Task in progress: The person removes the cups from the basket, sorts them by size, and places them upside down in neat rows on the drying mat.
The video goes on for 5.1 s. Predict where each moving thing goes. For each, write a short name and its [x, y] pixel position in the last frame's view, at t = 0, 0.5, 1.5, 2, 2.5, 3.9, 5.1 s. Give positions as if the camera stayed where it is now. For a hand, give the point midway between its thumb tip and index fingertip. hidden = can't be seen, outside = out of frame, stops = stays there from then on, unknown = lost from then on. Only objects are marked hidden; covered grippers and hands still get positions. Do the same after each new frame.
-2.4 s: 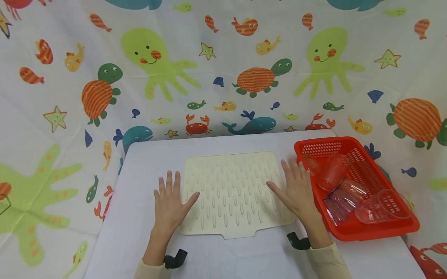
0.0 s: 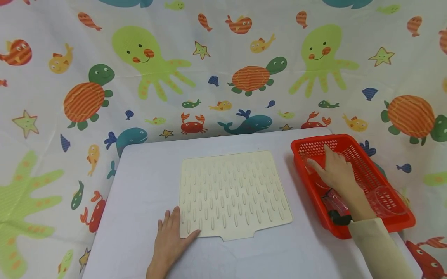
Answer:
right hand: [315, 154] [314, 162] [312, 171] [311, 172] [313, 172] [311, 165] [312, 157]

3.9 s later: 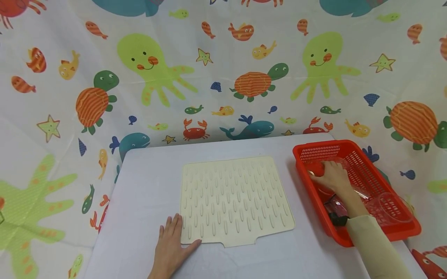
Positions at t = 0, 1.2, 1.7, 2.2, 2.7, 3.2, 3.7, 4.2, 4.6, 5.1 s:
green translucent cup: [316, 168] [317, 163] [305, 171] [290, 182] [269, 192] [252, 202] [245, 209] [243, 211] stops
right hand: [313, 170] [315, 162] [303, 172] [285, 184] [266, 196] [248, 205] [241, 212] [239, 213] [238, 214] [241, 212]

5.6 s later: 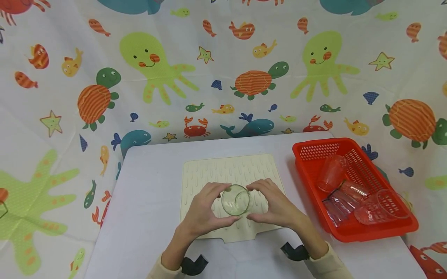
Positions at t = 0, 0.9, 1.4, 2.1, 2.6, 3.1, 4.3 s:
green translucent cup: [236, 201] [236, 200] [242, 203] [239, 206] [237, 201] [231, 188] [211, 172]
left hand: [232, 203] [226, 202] [226, 207] [228, 213] [221, 213] [196, 223] [186, 230]
right hand: [243, 204] [241, 204] [245, 204] [245, 204] [243, 198] [234, 186] [206, 169]

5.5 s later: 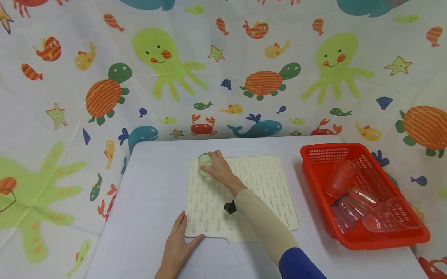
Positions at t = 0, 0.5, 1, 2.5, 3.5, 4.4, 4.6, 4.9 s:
right hand: [201, 160] [201, 161] [203, 161] [281, 185] [338, 214] [341, 223] [341, 221] [342, 218]

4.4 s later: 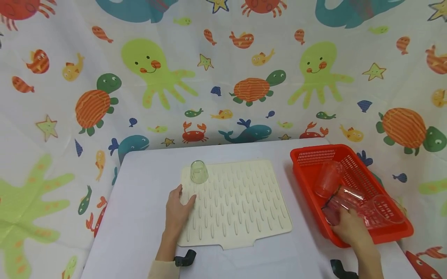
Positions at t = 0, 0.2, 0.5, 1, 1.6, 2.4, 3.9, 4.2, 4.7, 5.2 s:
blue translucent cup: [334, 212] [334, 212] [334, 210] [334, 212] [334, 209] [341, 199] [269, 207] [257, 211] [245, 219] [244, 224]
left hand: [183, 191] [178, 194] [175, 200] [172, 217] [182, 235] [181, 235] [204, 224] [215, 225] [230, 227] [235, 227]
right hand: [331, 222] [331, 220] [332, 216] [329, 217] [331, 214] [340, 196] [265, 210] [252, 214] [241, 222] [238, 226]

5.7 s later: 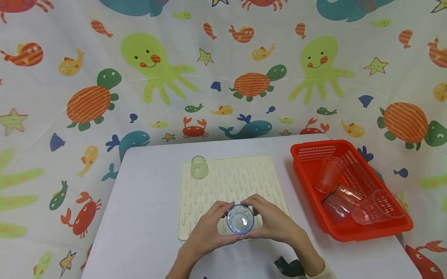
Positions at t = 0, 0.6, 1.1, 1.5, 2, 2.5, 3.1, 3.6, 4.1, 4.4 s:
blue translucent cup: [240, 219] [239, 223] [233, 217] [232, 214] [233, 214] [236, 215] [237, 216] [236, 216] stops
left hand: [236, 222] [235, 227] [229, 221] [225, 218] [223, 217] [223, 218] [223, 222] stops
right hand: [236, 222] [235, 226] [239, 220] [239, 218] [238, 217] [241, 217] [243, 215] [241, 213] [238, 212] [237, 212]

